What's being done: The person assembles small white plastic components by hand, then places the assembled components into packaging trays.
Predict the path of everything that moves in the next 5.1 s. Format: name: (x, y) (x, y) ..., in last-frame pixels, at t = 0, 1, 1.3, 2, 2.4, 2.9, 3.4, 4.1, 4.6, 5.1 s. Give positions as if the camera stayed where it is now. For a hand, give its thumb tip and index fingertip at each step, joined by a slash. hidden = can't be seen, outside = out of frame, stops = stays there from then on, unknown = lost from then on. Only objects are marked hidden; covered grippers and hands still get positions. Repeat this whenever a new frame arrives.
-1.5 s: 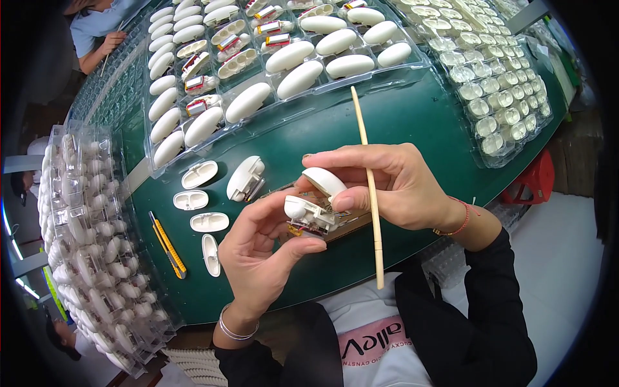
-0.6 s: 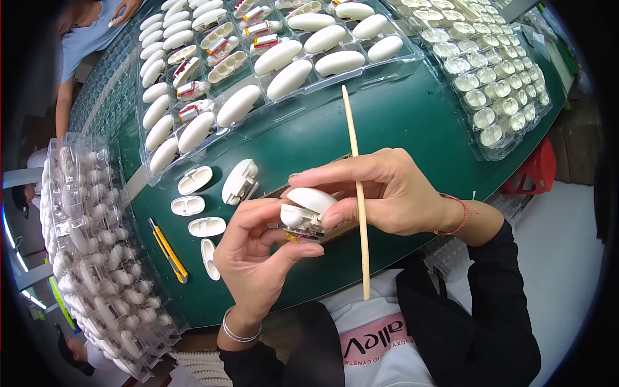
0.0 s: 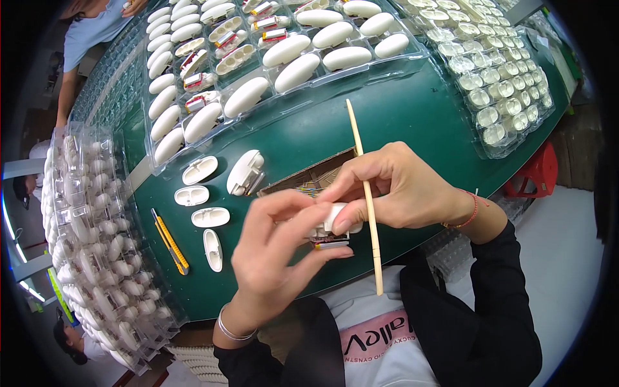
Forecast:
wooden stick: (368, 195) (318, 183) (334, 162) (358, 163) (358, 157) (363, 156) (374, 193) (374, 198) (373, 201) (364, 173)
white oval plastic lid: (335, 214) (292, 259) (303, 261) (307, 227) (313, 234) (305, 228) (299, 230) (298, 231) (294, 231) (277, 225)
white case insert with battery: (331, 234) (292, 276) (305, 278) (308, 246) (315, 252) (308, 246) (302, 251) (298, 253) (295, 252) (281, 246)
thin metal pin: hidden hidden hidden hidden (337, 190) (341, 178) (325, 228) (309, 235) (304, 234) (295, 222)
left hand: (337, 246)/(323, 202) (313, 283)/(269, 256) (324, 287)/(287, 256) (327, 257)/(288, 221) (329, 263)/(291, 226) (324, 257)/(286, 225) (330, 262)/(276, 223) (330, 271)/(277, 225) (328, 271)/(275, 225) (312, 260)/(260, 222)
right hand: (342, 231)/(320, 203) (322, 211)/(318, 200) (324, 206)/(320, 196) (331, 196)/(334, 186) (333, 191)/(345, 179) (340, 179)/(355, 163) (324, 243)/(335, 216) (317, 257)/(328, 231) (316, 251)/(323, 232) (361, 196)/(315, 146)

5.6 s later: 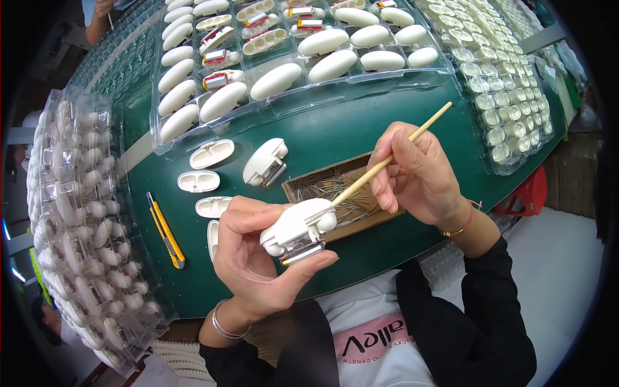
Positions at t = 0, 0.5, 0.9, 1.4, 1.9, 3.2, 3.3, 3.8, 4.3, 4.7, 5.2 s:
wooden stick: (394, 156) (387, 155) (390, 154) (410, 160) (405, 169) (395, 173) (400, 169) (409, 178) stops
left hand: (331, 258)/(281, 214) (330, 259)/(280, 214) (330, 258)/(281, 213) (327, 250)/(277, 210) (335, 250)/(288, 208) (337, 254)/(290, 209) (339, 256)/(288, 207) (337, 254)/(283, 209) (336, 250)/(282, 211) (336, 245)/(285, 207) (334, 246)/(276, 202)
right hand: (409, 130)/(375, 159) (404, 133)/(375, 157) (403, 131)/(380, 155) (417, 160)/(393, 165) (400, 174)/(380, 180) (402, 176)/(377, 182) (411, 164)/(383, 172) (404, 185)/(378, 190) (406, 190)/(380, 192) (402, 185)/(378, 190) (421, 185)/(393, 186)

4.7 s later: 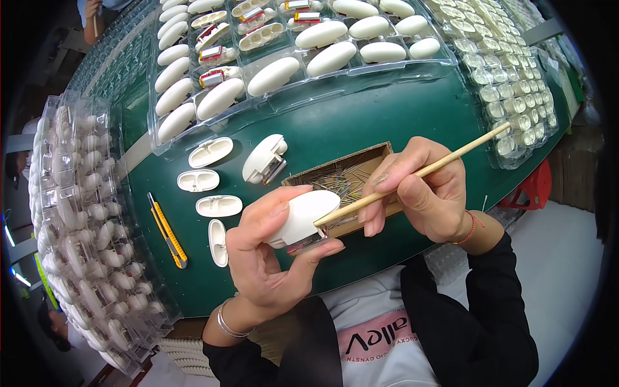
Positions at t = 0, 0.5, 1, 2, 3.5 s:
wooden stick: (415, 176) (416, 177) (422, 186) (383, 212) hidden
white oval plastic lid: (303, 213) (298, 209) (302, 214) (325, 211) (255, 49)
white case insert with battery: (305, 238) (301, 235) (305, 241) (327, 232) hidden
left hand: (338, 244)/(283, 207) (336, 245)/(274, 201) (339, 249)/(282, 210) (325, 237)/(300, 201) (264, 58)/(262, 39)
right hand: (406, 181)/(381, 187) (426, 182)/(397, 183) (410, 196)/(386, 192) (336, 247)/(328, 204) unknown

